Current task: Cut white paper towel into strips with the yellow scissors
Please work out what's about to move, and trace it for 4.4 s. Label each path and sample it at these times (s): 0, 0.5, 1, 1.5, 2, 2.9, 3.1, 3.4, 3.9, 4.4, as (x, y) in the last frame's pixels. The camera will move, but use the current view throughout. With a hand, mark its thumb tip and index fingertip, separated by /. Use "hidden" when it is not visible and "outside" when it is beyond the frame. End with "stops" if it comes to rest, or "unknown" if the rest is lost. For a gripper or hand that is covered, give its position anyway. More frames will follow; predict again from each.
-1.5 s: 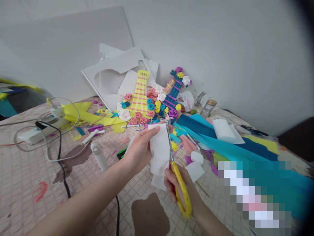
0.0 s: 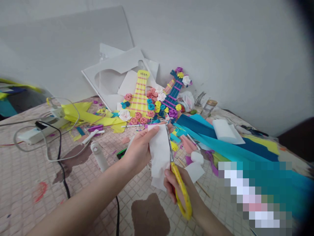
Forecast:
yellow and red handled scissors: (175, 170) (175, 170) (176, 170) (177, 162) (192, 152) (181, 162) (187, 158) (195, 154) (200, 153) (211, 148)
white paper towel strip: (159, 150) (160, 150) (160, 150) (161, 150) (154, 145) (156, 150) (150, 146) (133, 155) (132, 159) (132, 159)
left hand: (160, 127)/(168, 124) (160, 127)/(170, 126) (161, 128)/(169, 127) (158, 129)/(163, 129) (152, 124)/(159, 124) (155, 125)/(162, 123) (150, 123)/(157, 122) (142, 135)/(141, 141) (144, 135)/(147, 129) (164, 154)/(162, 153)
right hand: (162, 169)/(167, 181) (163, 168)/(168, 180) (163, 168)/(167, 179) (167, 158)/(171, 173) (199, 139)/(184, 149) (166, 164)/(168, 167) (177, 157)/(174, 159) (188, 150)/(184, 152) (191, 149)/(187, 151) (200, 143)/(199, 148)

